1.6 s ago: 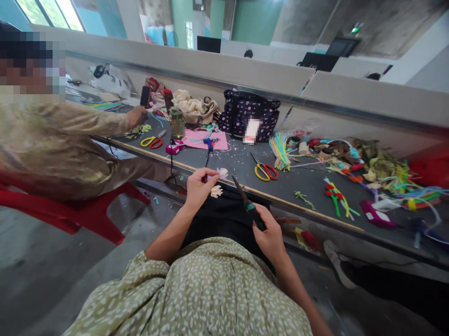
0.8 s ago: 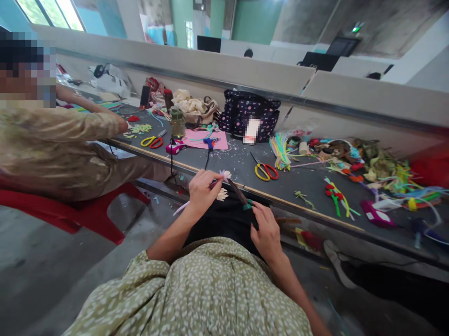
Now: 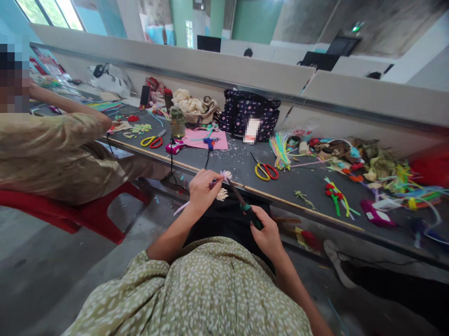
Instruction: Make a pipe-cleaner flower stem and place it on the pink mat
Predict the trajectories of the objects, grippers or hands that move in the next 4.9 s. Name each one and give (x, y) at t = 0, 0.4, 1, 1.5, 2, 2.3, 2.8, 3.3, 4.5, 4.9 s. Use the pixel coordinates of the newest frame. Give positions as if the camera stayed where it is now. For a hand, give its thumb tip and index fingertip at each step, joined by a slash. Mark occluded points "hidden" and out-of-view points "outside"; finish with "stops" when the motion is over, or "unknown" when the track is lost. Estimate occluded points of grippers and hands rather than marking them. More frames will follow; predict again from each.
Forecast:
green-handled pliers: (246, 207) (247, 205) (247, 208) (249, 205) (246, 203) (247, 204) (247, 205) (248, 207) (251, 196) (239, 184)
left hand: (221, 179)/(223, 181) (221, 178)/(222, 180) (221, 179)/(223, 181) (219, 176)/(220, 179) (222, 180)/(224, 181) (223, 181)/(226, 182) (223, 182)/(227, 182) (223, 181)/(226, 182) (218, 173)/(212, 169) (223, 174)/(216, 169)
right hand: (254, 224)/(245, 210) (254, 224)/(246, 208) (251, 223)/(245, 212) (253, 223)/(247, 211) (256, 223)/(247, 207) (257, 224)/(248, 207) (256, 225)/(248, 208) (254, 225)/(246, 213) (246, 212)/(247, 205) (229, 201)/(235, 191)

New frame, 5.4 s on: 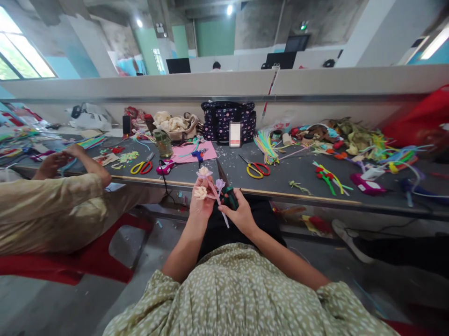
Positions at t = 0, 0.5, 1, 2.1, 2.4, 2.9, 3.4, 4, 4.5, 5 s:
pink pipe-cleaner flower stem: (213, 189) (213, 190) (214, 187) (216, 183) (218, 183) (220, 181) (207, 181) (208, 190) (210, 197) (209, 201)
green-handled pliers: (227, 187) (226, 189) (226, 190) (245, 186) (235, 188) (237, 187) (250, 188) (250, 197) (244, 207) (244, 208)
left hand: (208, 177)/(207, 180) (208, 178)/(206, 180) (213, 182)/(211, 181) (217, 180)/(214, 183) (217, 176)/(214, 181) (213, 171)/(216, 170) (208, 172)/(210, 175) (213, 177)/(213, 182) (215, 187)/(215, 192) (215, 192)/(214, 195)
right hand: (220, 207)/(225, 196) (220, 208)/(224, 199) (222, 212)/(225, 202) (237, 205)/(241, 195) (227, 208)/(234, 197) (230, 206)/(236, 198) (244, 205)/(246, 199) (253, 209)/(250, 200) (253, 219)/(244, 208) (253, 220)/(244, 210)

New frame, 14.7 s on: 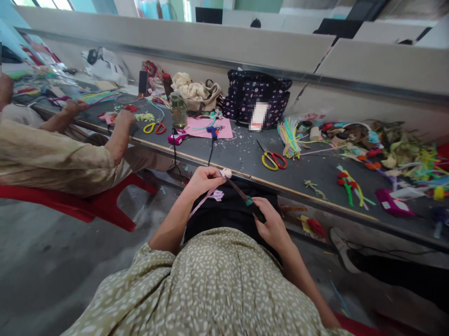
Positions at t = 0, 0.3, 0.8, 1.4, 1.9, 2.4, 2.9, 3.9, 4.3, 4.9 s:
left hand: (227, 180)/(220, 184) (227, 180)/(220, 184) (227, 181)/(219, 185) (225, 176)/(218, 182) (222, 178)/(218, 183) stops

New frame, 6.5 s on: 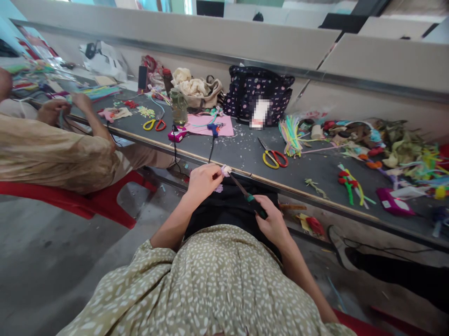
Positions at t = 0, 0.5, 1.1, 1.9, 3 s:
right hand: (261, 216)/(250, 201) (257, 214)/(248, 203) (260, 210)/(256, 197) (261, 207)/(249, 197) (258, 212)/(248, 199)

